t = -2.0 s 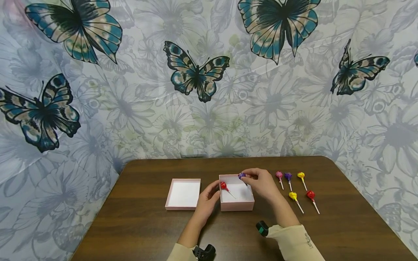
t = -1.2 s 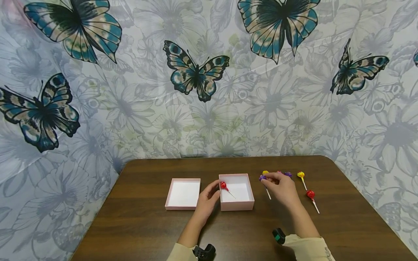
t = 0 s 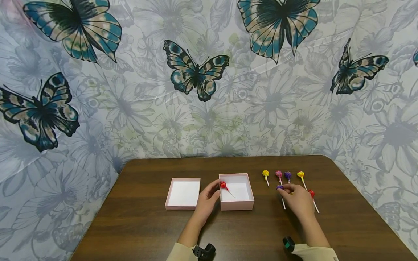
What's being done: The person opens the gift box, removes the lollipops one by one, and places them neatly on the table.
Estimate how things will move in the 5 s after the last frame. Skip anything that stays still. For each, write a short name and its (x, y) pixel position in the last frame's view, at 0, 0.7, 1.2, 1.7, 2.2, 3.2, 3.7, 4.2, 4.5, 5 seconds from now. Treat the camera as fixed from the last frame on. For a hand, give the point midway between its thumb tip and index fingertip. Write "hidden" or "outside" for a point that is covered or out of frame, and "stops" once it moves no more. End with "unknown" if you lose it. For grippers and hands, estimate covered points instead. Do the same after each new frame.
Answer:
right hand: (281, 189) (281, 194) (280, 194) (280, 194) (282, 193) (265, 181) (245, 180) (232, 182) (228, 182) (224, 184)

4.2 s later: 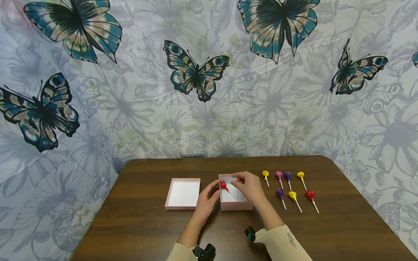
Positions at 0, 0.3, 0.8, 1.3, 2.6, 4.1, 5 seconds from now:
red lollipop: (224, 186) (224, 186) (224, 186) (222, 186) (224, 188) (232, 175) (249, 175)
right hand: (232, 182) (228, 182) (224, 184) (223, 186) (222, 191) (231, 176) (250, 176)

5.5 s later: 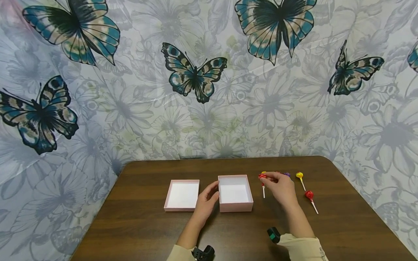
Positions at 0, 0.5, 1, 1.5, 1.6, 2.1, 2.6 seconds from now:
red lollipop: (263, 177) (270, 185) (270, 189) (270, 192) stops
right hand: (263, 178) (270, 187) (271, 191) (271, 194) stops

